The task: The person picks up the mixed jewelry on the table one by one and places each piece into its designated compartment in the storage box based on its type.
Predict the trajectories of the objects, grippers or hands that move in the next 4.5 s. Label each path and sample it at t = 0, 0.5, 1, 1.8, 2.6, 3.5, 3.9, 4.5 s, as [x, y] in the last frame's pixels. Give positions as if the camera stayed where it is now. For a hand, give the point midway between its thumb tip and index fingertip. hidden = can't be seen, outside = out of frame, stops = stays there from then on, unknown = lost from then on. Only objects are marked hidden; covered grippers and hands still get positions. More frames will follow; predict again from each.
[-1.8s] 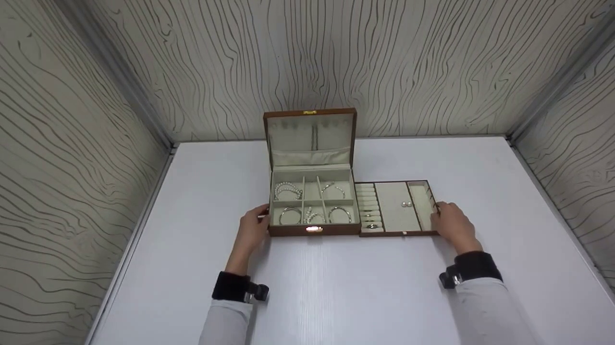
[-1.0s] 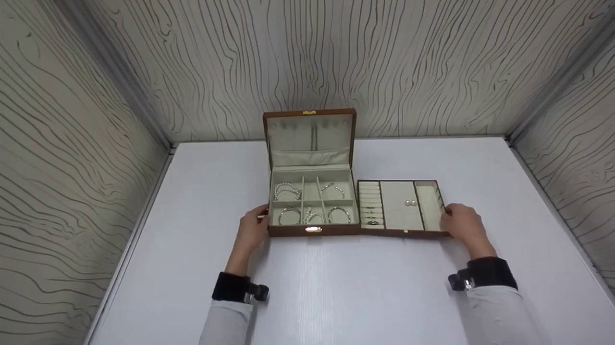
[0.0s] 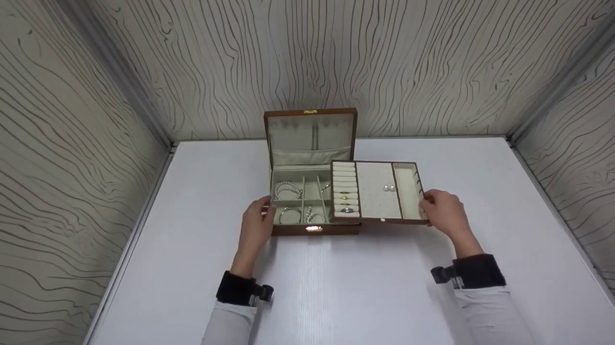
cream-lined jewelry tray: [379, 192] [350, 196] [332, 197] [315, 194] stops
left hand: [281, 209] [299, 208] [297, 210] [282, 206] [281, 209] stops
right hand: [430, 206] [401, 208] [383, 210] [363, 212] [363, 216] [361, 208] [360, 206] unknown

